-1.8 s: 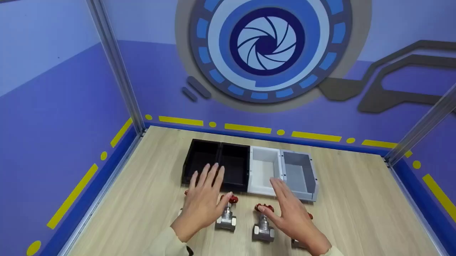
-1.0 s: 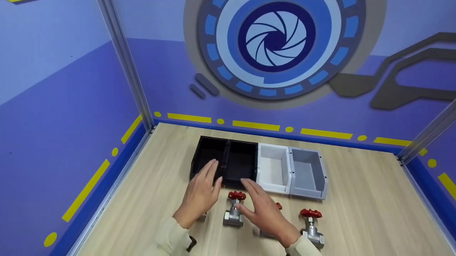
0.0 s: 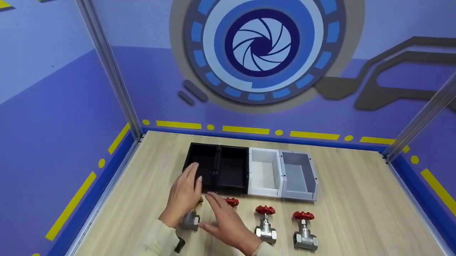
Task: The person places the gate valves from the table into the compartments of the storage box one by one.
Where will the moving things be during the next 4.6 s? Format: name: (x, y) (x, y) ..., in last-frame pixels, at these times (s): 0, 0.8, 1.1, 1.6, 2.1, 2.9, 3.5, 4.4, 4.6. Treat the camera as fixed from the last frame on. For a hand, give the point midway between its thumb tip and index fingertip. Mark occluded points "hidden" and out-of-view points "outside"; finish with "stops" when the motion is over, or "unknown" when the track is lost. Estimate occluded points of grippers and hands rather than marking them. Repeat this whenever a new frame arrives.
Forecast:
left hand: (203, 172) (196, 170) (193, 170) (190, 170) stops
right hand: (205, 210) (194, 215) stops

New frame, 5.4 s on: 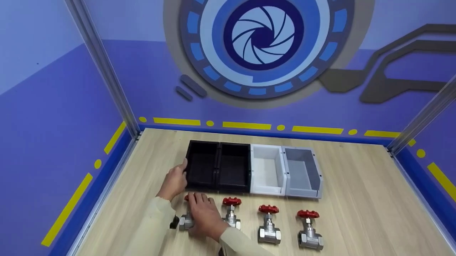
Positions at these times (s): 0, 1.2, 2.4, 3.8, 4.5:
steel gate valve with red handwheel: (190, 214) (191, 207) (193, 195) (197, 177) (198, 171)
right hand: (192, 214) (195, 205) (196, 193) (200, 175) (201, 171)

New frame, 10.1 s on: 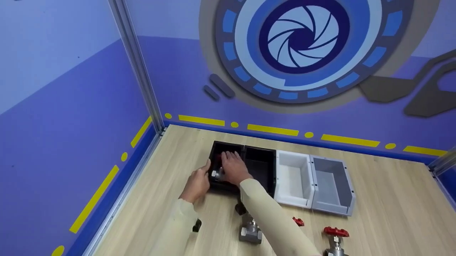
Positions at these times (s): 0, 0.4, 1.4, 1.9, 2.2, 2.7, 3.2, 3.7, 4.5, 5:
right hand: (224, 167) (224, 167) (231, 166) (236, 167) (238, 169) (243, 172) (249, 176) (250, 181) (256, 188) (260, 190)

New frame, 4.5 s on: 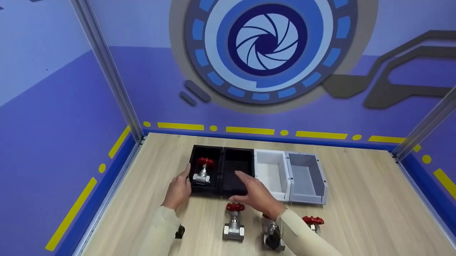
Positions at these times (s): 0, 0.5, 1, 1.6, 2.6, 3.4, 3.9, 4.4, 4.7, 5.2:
left hand: (192, 173) (192, 171) (196, 168) (207, 167) (224, 174) stops
right hand: (236, 186) (239, 188) (240, 189) (243, 189) (242, 197) (241, 204) (240, 205) (237, 209) (236, 211) (235, 214)

